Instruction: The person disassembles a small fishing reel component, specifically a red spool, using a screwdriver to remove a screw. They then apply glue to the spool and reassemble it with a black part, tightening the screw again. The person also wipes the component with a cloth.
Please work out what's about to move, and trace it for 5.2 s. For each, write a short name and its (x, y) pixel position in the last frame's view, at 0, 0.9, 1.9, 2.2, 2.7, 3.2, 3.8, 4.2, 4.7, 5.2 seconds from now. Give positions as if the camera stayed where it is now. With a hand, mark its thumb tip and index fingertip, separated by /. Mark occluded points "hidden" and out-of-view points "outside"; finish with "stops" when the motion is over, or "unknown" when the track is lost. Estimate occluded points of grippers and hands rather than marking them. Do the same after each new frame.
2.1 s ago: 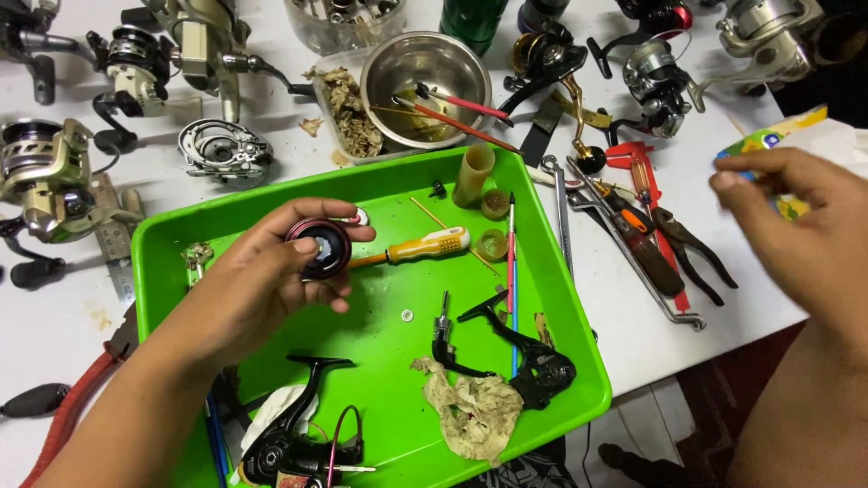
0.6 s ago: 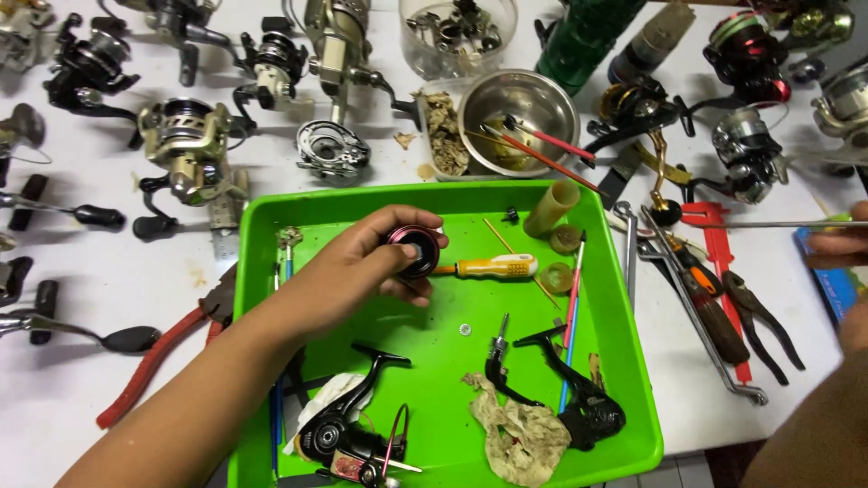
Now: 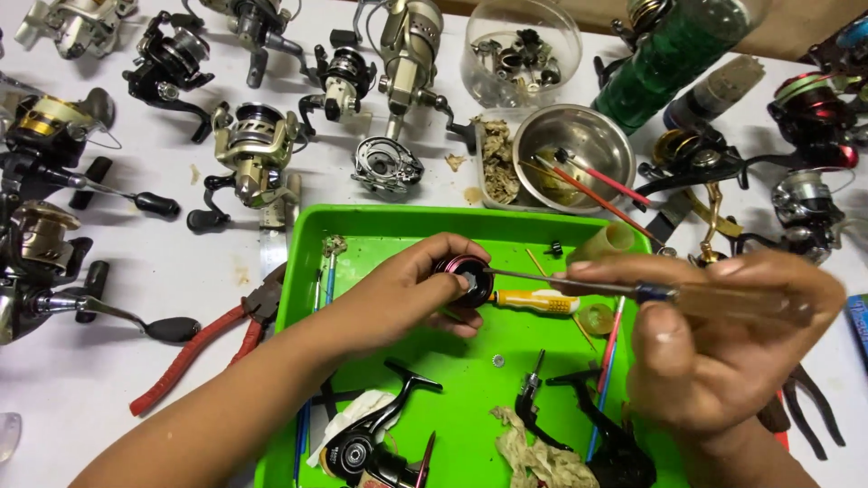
red and black reel spool: (465, 282) (457, 281) (456, 278) (455, 278) (454, 276) (458, 272) (455, 273) (446, 270) (456, 292) (421, 230)
screwdriver with clear amber handle: (651, 291) (587, 304) (597, 288) (595, 291) (598, 261) (599, 244) (602, 248) (613, 256) (585, 286) (524, 360)
small metal washer: (468, 282) hidden hidden hidden hidden hidden hidden hidden (458, 295) (421, 229)
left hand: (463, 279)/(484, 265) (459, 283)/(477, 267) (463, 275)/(477, 263) (464, 275)/(477, 262) (462, 272)/(474, 263) (465, 269)/(480, 259) (463, 270)/(476, 260) (476, 276)/(471, 263) (485, 343)/(478, 286) (467, 255)/(449, 223)
right hand: (660, 303)/(733, 279) (593, 316)/(650, 295) (604, 295)/(668, 282) (597, 301)/(662, 289) (611, 268)/(661, 242) (618, 245)/(657, 217) (623, 252)/(663, 223) (630, 259)/(680, 228) (594, 278)/(620, 247) (546, 374)/(535, 348)

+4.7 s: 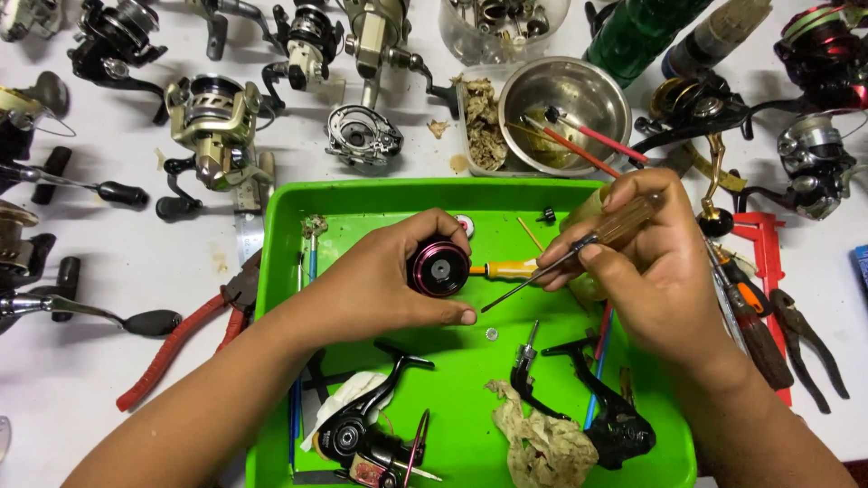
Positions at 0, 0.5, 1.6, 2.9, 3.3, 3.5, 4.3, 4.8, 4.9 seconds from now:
red and black reel spool: (439, 267) (395, 203) (421, 223) (455, 232) (412, 177) (415, 176) (383, 226) (384, 267) (383, 271)
screwdriver with clear amber handle: (575, 252) (513, 334) (469, 403) stops
small metal washer: (441, 270) (395, 202) (420, 224) hidden (475, 236) (476, 238) hidden hidden hidden
left hand: (472, 318)/(462, 259) (446, 227)/(426, 193) (445, 259)/(445, 194) (467, 274)/(449, 156) (406, 191)/(421, 146) (398, 184)/(436, 163) (384, 212)/(393, 193) (378, 258)/(384, 246) (376, 261)/(384, 253)
right hand: (584, 244)/(611, 208) (535, 348)/(523, 321) (482, 290)/(469, 254) (524, 221)/(477, 217) (511, 228)/(471, 213) (503, 236)/(469, 214) (482, 249)/(462, 234) (433, 231)/(409, 216) (431, 232)/(408, 220)

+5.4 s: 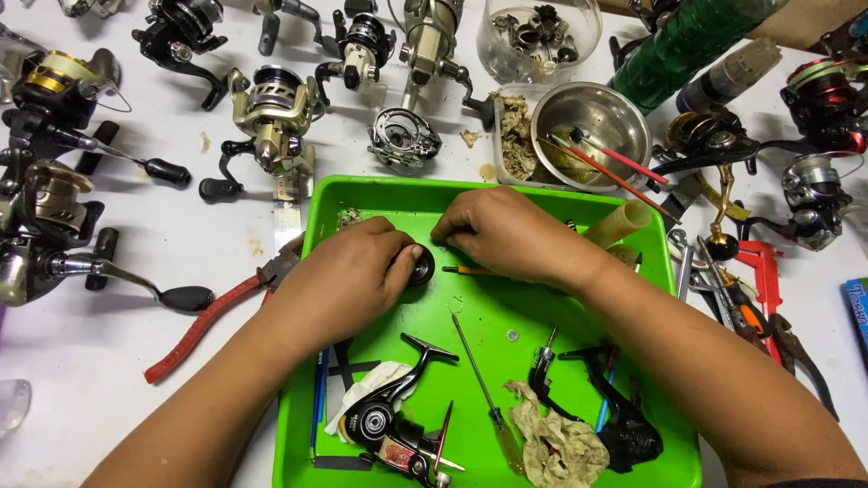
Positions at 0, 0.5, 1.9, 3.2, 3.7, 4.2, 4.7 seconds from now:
left hand: (413, 252)/(412, 253) (411, 251)/(414, 235) (403, 216)/(420, 201) (412, 223)/(431, 206) (547, 221)/(548, 228) (492, 184)/(505, 179) (487, 180)/(490, 174)
right hand: (452, 238)/(433, 238) (479, 212)/(457, 204) (474, 309)/(479, 300) (481, 306)/(480, 299) (557, 235)/(575, 195) (518, 402)/(533, 384) (538, 379)/(531, 373)

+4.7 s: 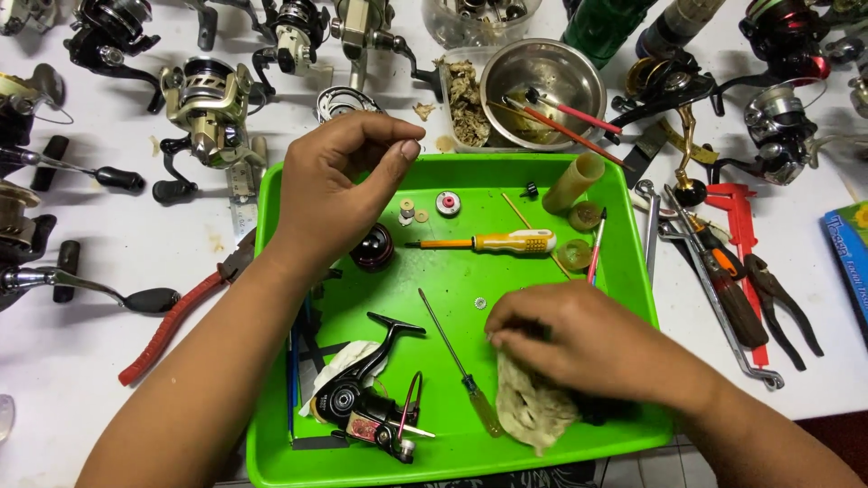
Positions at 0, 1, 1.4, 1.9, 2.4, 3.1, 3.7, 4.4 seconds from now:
crumpled stained cloth: (533, 400) (506, 301) (493, 248) (485, 251) (480, 238) (484, 234) (477, 244) (470, 227)
left hand: (413, 146)/(417, 140) (481, 230)/(494, 210) (478, 233)/(489, 186) (478, 225)/(489, 198) (469, 220)/(481, 190) (470, 227)/(483, 191) (467, 221)/(479, 187) (460, 205)/(475, 193)
right hand: (496, 342)/(491, 337) (546, 281)/(528, 260) (501, 232)/(499, 210) (501, 230)/(495, 224) (493, 216)/(481, 216) (494, 219)/(485, 214) (497, 216)/(482, 210) (484, 242)/(481, 233)

